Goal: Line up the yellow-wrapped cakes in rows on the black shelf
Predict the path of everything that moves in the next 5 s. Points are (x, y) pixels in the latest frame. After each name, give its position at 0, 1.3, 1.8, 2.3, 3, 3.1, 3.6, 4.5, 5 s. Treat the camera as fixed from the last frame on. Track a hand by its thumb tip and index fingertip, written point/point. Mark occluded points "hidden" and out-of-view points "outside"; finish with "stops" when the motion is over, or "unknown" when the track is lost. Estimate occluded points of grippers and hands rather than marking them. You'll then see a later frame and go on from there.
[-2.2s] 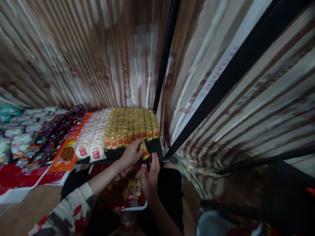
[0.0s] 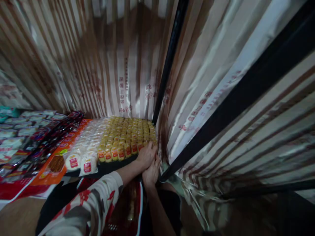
yellow-wrapped cake with red label: hidden hidden hidden (118, 203) (130, 194) (130, 195) (137, 183) (145, 151) (147, 151)
left hand: (153, 153)/(156, 148) (118, 207)/(116, 206) unknown
right hand: (147, 162)/(150, 153) (113, 216)/(111, 213) (114, 213)/(113, 211) (122, 206)/(122, 202) (137, 193)/(136, 193) (137, 190)/(136, 194) (136, 184)/(135, 181) (148, 166)/(151, 154) (150, 163)/(153, 152)

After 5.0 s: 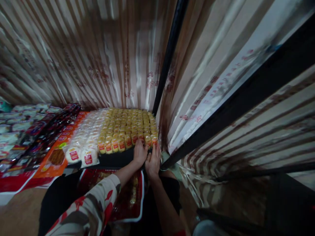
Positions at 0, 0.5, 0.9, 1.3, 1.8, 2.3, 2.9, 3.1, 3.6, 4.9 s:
left hand: (146, 146)/(145, 142) (146, 145)/(144, 143) (146, 145)/(145, 144) (145, 145)/(145, 144) (146, 144)/(146, 145) (147, 144)/(147, 145) (145, 147)/(146, 148) (144, 150)/(144, 149) (147, 147)/(148, 144) unknown

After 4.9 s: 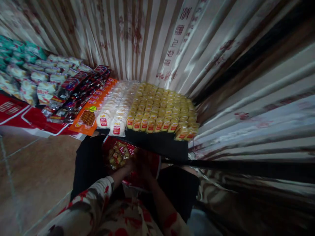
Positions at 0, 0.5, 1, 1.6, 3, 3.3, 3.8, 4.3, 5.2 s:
yellow-wrapped cake with red label: hidden hidden (138, 160) (150, 160) (173, 131) stops

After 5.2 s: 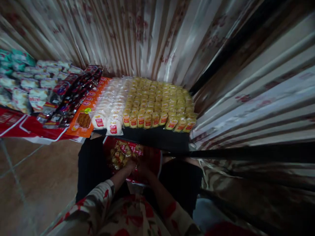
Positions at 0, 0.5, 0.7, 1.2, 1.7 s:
yellow-wrapped cake with red label: hidden hidden hidden (137, 160) (154, 161)

